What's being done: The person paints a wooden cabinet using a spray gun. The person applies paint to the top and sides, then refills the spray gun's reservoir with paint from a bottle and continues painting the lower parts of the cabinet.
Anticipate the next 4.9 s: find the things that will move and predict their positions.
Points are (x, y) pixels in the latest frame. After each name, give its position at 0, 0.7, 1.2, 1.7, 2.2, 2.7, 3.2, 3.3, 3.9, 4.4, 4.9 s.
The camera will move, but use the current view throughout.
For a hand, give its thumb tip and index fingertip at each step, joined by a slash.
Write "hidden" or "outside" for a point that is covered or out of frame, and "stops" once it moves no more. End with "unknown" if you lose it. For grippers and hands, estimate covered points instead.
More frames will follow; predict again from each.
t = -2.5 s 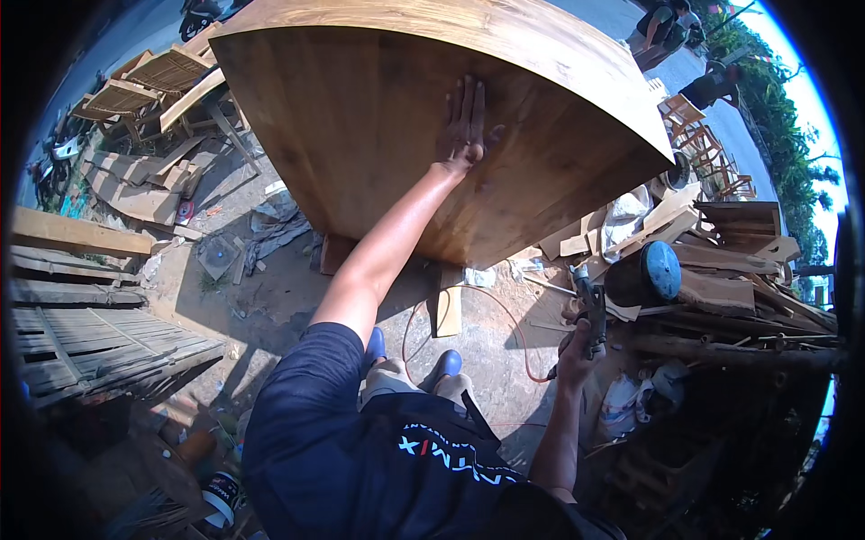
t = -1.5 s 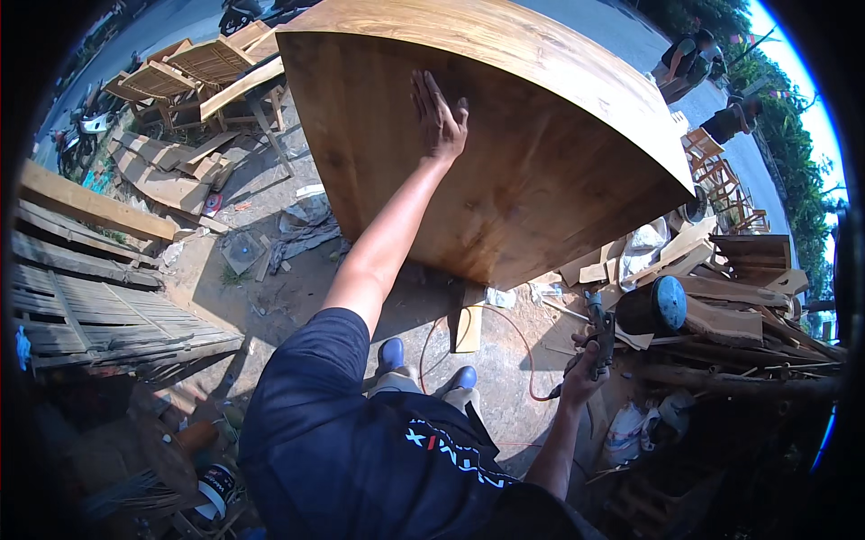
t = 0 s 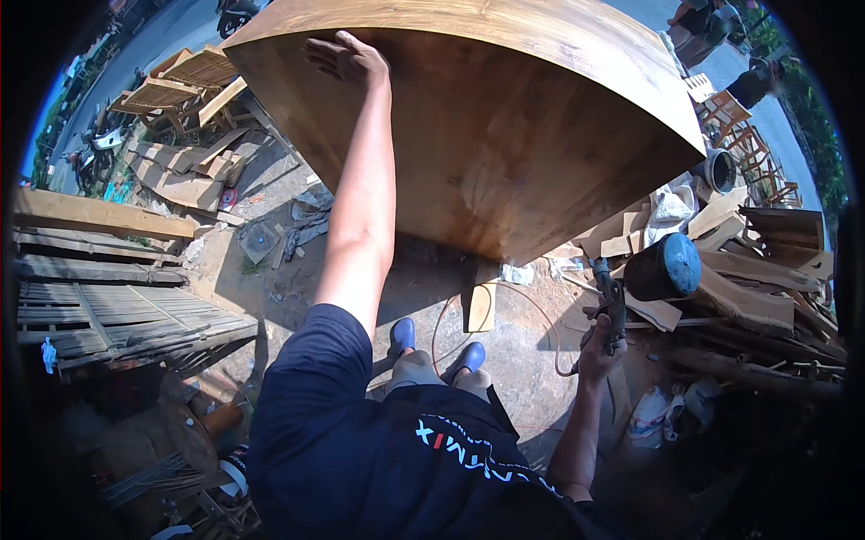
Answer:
spray gun with black paint cup: (624, 292) (628, 306) (620, 301) (588, 296) (463, 300) (450, 268) (468, 246) (469, 245) (496, 200) (482, 205) (471, 208)
round paint cup lid: (681, 263) (679, 278) (660, 262) (619, 249) (467, 266) (453, 244) (478, 217) (481, 216) hidden hidden hidden
orange air hose: (541, 310) (567, 331) (577, 328) (502, 352) (436, 340) (430, 333) (422, 328) (419, 330) (415, 342) stops
left hand: (342, 33)/(308, 43) (454, 71)/(409, 79) (474, 112)/(424, 92) (502, 173)/(463, 137) (402, 426)/(385, 411) (379, 377)/(370, 365) (405, 332)/(398, 321) (406, 330)/(399, 318) (400, 316)/(394, 308) stops
right hand: (604, 314)/(601, 303) (608, 329)/(604, 320) (603, 324)/(602, 312) (574, 322)/(579, 311) (460, 319)/(463, 318) (440, 280)/(446, 284) (455, 260)/(463, 262) (457, 257)/(466, 258) (477, 212)/(495, 203) (484, 147)/(504, 127) (454, 217)/(471, 215)

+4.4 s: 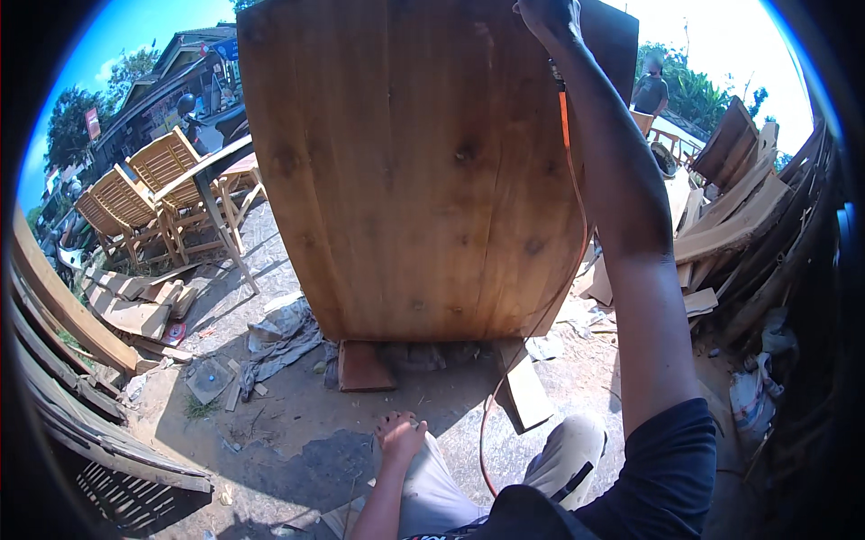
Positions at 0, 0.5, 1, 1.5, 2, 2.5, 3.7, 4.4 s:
spray gun with black paint cup: (517, 107) (504, 134) (488, 269) (475, 335) (464, 334) (476, 238) outside (496, 148)
round paint cup lid: hidden hidden (492, 220) (476, 298) (461, 299) (475, 181) hidden hidden
orange air hose: (487, 405) (479, 414) (477, 424) (478, 444) (477, 437) (471, 417) (471, 421) (471, 431)
left hand: (425, 425)/(412, 418) (423, 431)/(412, 421) (423, 437)/(412, 427) (424, 449)/(413, 438) (425, 450)/(414, 439) (427, 442)/(416, 431) (422, 429)/(410, 420) (418, 433)/(407, 423)
right hand: outside (489, 148)/(503, 165) (476, 288)/(486, 295) (466, 349)/(473, 354) (456, 349)/(466, 358) (468, 262)/(483, 272) outside (483, 171)/(495, 179)

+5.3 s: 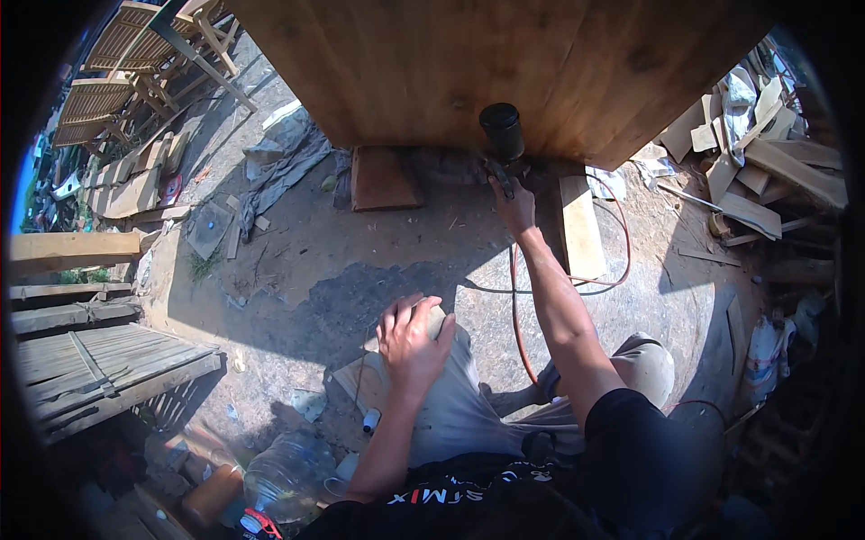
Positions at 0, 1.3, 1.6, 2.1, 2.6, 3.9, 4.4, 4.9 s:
spray gun with black paint cup: (503, 159) hidden hidden hidden hidden (486, 148) (478, 126) outside
round paint cup lid: (499, 116) hidden hidden hidden hidden (482, 105) (469, 76) outside
orange air hose: (515, 310) (510, 313) (510, 310) (516, 318) (504, 322) (509, 304) (506, 294) (496, 311)
left hand: (447, 320)/(434, 302) (453, 285)/(439, 270) (449, 281)/(436, 267) (445, 279)/(432, 265) (443, 288)/(430, 274) (438, 326)/(425, 309) (437, 322)/(423, 305) (443, 305)/(429, 288)

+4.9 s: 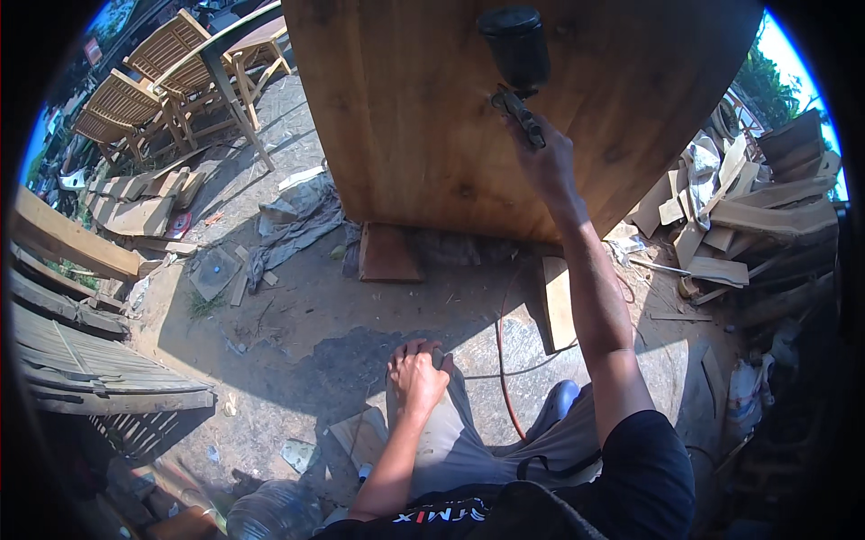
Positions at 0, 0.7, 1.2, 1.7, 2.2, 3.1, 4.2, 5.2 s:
spray gun with black paint cup: (516, 93) hidden hidden outside (509, 83) (460, 240) (497, 23) hidden
round paint cup lid: (508, 20) hidden hidden hidden (511, 29) (460, 204) outside hidden
orange air hose: (500, 354) (573, 290) (749, 30) (700, 218) (493, 295) (496, 380) (462, 267) outside
left hand: (447, 359)/(435, 345) (446, 422)/(430, 413) (410, 519)/(385, 505) (470, 515)/(423, 500) outside/(417, 516) outside/(385, 522) (436, 534)/(406, 510) (442, 516)/(413, 492)
right hand: (505, 119)/(523, 132) outside unknown

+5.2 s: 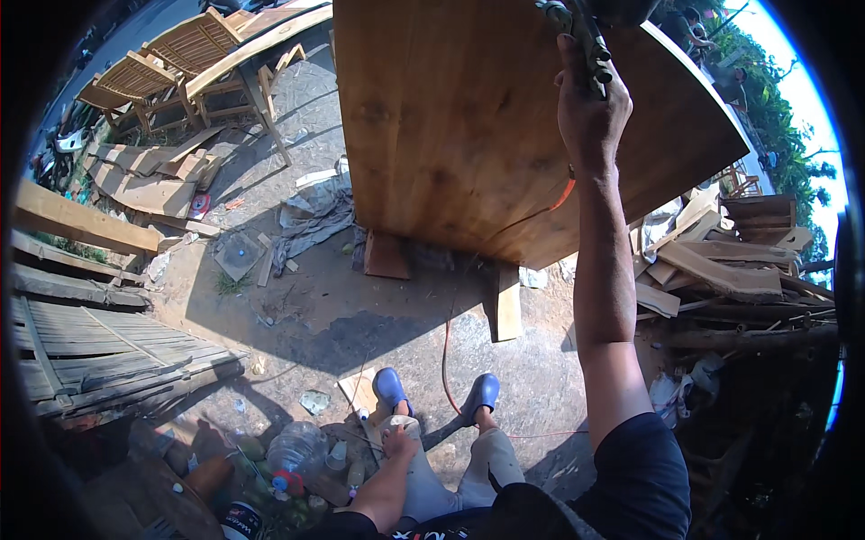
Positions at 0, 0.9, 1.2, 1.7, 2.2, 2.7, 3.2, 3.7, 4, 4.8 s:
spray gun with black paint cup: (588, 27) (459, 211) (440, 237) (428, 256) (429, 240) (455, 192) (503, 116) outside outside (453, 173)
round paint cup lid: hidden (470, 172) (448, 205) (432, 229) (431, 207) (460, 144) (516, 48) hidden hidden (466, 127)
orange air hose: (449, 324) (434, 329) (436, 338) (444, 365) (438, 344) (430, 337) (428, 346) (432, 350) (445, 366) (428, 317)
left hand: (418, 441)/(400, 425) (409, 457)/(393, 439) (405, 459)/(387, 441) (395, 454)/(375, 435) (401, 459)/(382, 440) (407, 457)/(390, 441) (410, 447)/(393, 432) (414, 447)/(393, 430) (394, 445)/(374, 438) (346, 415)/(320, 394)
right hand: (558, 46)/(566, 60) (442, 228)/(448, 237) (427, 251)/(434, 254) (416, 267)/(424, 266) (419, 255)/(428, 258) (442, 214)/(452, 223) (482, 142)/(498, 160) (529, 17)/(548, 48) (513, 15)/(529, 44) (436, 194)/(446, 209)

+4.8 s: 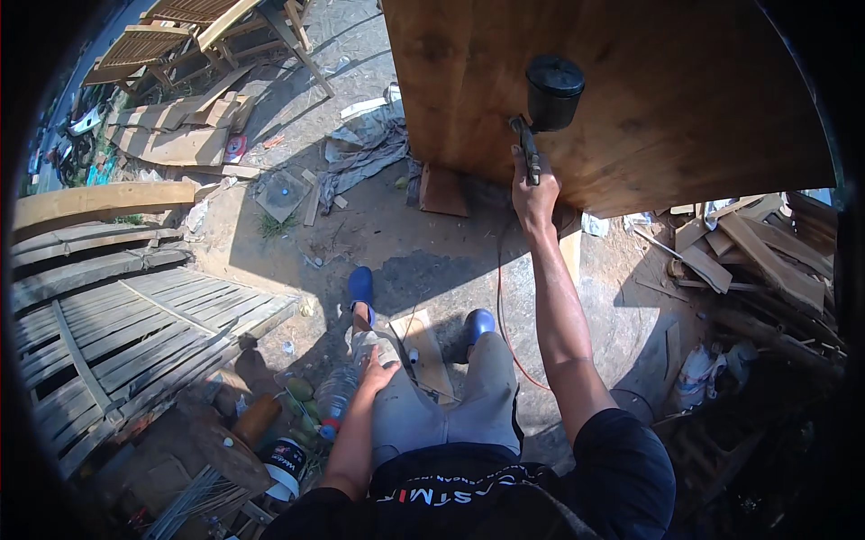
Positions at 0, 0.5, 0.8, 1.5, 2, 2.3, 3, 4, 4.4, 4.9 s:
spray gun with black paint cup: (537, 127) (493, 224) (505, 267) (638, 357) (667, 406) (642, 442) outside (460, 447) (444, 434) (441, 435)
round paint cup lid: (554, 74) (529, 189) (521, 218) (646, 317) (693, 402) (658, 453) outside (445, 458) (426, 444) (424, 445)
orange air hose: (499, 290) (523, 363) (592, 314) (645, 351) (674, 372) (688, 384) outside (455, 407) (451, 397) (445, 407)
thin wooden stick: (409, 323) (409, 323) (409, 323) (409, 323) (409, 323) (409, 323) (409, 323) (409, 323) (406, 301) (388, 317)
left hand: (400, 365)/(374, 342) (381, 314)/(367, 285) (507, 324)/(480, 227) (656, 344)/(658, 291) (676, 385)/(674, 366) (652, 427)/(633, 421) (542, 537)/outside (463, 436)/(442, 453) (448, 424)/(428, 445) (443, 427)/(424, 444)
right hand: (517, 151)/(526, 167) (466, 253)/(478, 243) (489, 318)/(505, 288) (636, 390)/(659, 328) (674, 419)/(705, 377) (646, 474)/(658, 443) outside (413, 320)/(412, 314) (413, 294)/(408, 290) (407, 310)/(403, 306)

